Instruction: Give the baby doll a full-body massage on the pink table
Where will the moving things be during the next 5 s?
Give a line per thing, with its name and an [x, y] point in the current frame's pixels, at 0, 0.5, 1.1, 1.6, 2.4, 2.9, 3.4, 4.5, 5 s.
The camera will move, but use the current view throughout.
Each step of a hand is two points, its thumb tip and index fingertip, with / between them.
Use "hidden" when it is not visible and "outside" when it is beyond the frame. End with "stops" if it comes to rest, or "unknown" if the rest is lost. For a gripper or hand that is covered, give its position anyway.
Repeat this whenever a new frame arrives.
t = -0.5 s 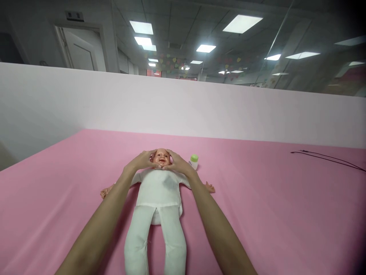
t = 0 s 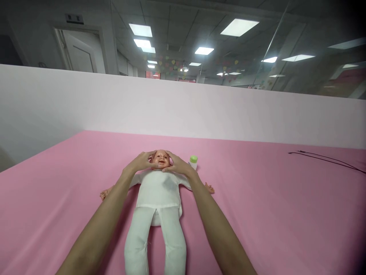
right hand: [162, 169]/[161, 151] [167, 156]/[164, 151] [177, 179]/[180, 180] [200, 189]/[206, 189] [186, 177]/[188, 172] [180, 191]/[170, 187] [189, 174]/[190, 175] [183, 185]/[180, 179] [184, 180]/[185, 180]

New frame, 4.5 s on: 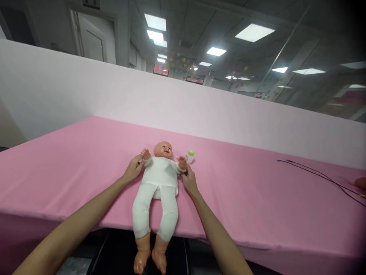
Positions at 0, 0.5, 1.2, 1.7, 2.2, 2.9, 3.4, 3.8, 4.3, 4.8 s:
left hand: [145, 161]/[148, 160] [144, 158]/[145, 159] [147, 165]/[152, 162] [145, 162]/[148, 160] [139, 155]/[139, 158] [147, 162]/[149, 160] [147, 164]/[151, 163] [145, 160]/[140, 147] [130, 157]/[122, 158] [180, 149]/[183, 151]
right hand: [181, 170]/[179, 167] [182, 167]/[182, 167] [179, 175]/[176, 168] [179, 171]/[177, 167] [182, 166]/[183, 167] [179, 171]/[178, 166] [179, 172]/[176, 167] [182, 169]/[181, 165] [199, 168]/[202, 168] [197, 161]/[197, 156]

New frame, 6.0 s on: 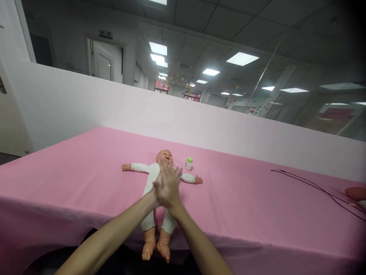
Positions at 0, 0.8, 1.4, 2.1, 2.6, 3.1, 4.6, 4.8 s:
left hand: [164, 161]/[174, 159] [156, 182]/[170, 174] [161, 177]/[161, 171] [152, 172]/[153, 165] unknown

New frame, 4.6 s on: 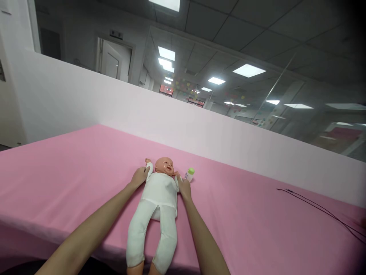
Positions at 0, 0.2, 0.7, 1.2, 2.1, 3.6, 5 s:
left hand: [151, 167]/[147, 175] [151, 169]/[150, 171] [145, 182]/[146, 180] [153, 167]/[147, 174] [151, 169]/[149, 171] stops

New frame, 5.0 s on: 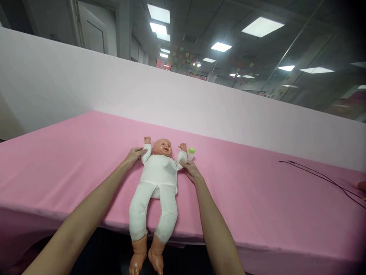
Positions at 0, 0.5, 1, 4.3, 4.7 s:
baby doll in white onesie: [158, 179] [158, 179] [159, 177] [151, 192] [158, 178]
left hand: [148, 151]/[147, 154] [138, 167]/[139, 164] unknown
right hand: [179, 162]/[179, 161] [183, 164]/[183, 161] [199, 168]/[203, 173] [138, 242]/[143, 209] [163, 174]/[156, 170]

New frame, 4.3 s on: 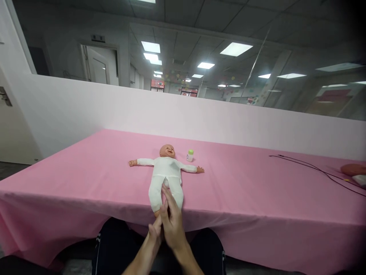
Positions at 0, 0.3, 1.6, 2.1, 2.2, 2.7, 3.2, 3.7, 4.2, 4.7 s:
left hand: [153, 219]/[169, 202] [175, 163]/[172, 163] [166, 164]/[159, 160] [169, 166]/[166, 161] [169, 164]/[163, 159] [166, 174]/[161, 167] [166, 165]/[159, 160] [171, 171]/[171, 166] [160, 181]/[159, 174] [160, 233]/[164, 224]
right hand: [163, 201]/[163, 184] [171, 170]/[165, 167] [173, 163]/[172, 161] [166, 168]/[163, 161] [168, 165]/[168, 158] [169, 173]/[174, 167] [171, 165]/[175, 161] [168, 173]/[166, 163] [191, 164]/[190, 162] [196, 168]/[200, 172]

